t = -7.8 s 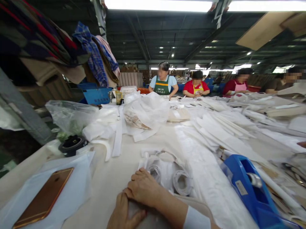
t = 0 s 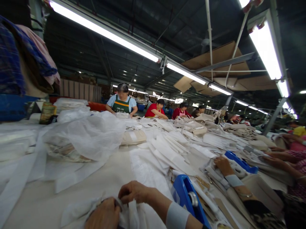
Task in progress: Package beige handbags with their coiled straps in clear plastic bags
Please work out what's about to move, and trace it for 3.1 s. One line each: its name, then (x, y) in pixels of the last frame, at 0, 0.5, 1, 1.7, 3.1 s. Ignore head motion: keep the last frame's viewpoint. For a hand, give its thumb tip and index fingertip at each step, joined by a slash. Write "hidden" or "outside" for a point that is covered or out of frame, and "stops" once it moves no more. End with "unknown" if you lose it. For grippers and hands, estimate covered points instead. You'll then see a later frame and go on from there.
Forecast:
coiled beige strap: (118, 204) (118, 204) (121, 207) (120, 191) (118, 187)
left hand: (113, 205)/(117, 214) (113, 205)/(118, 213) (114, 206)/(115, 211) (111, 191)/(116, 184) (116, 189)/(116, 186)
right hand: (121, 206)/(117, 204) (121, 205)/(118, 204) (129, 202)/(126, 201) (130, 187)/(130, 189) (120, 193)/(119, 192)

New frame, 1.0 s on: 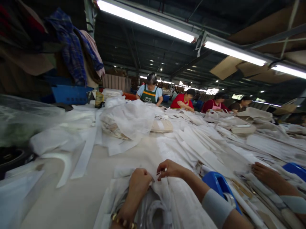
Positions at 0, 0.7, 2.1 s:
coiled beige strap: (153, 181) (153, 168) (153, 165)
left hand: (147, 178)/(149, 182) (147, 166)/(150, 161) (151, 166)/(150, 163)
right hand: (159, 180)/(156, 178) (161, 168)/(161, 169) (155, 170)/(153, 169)

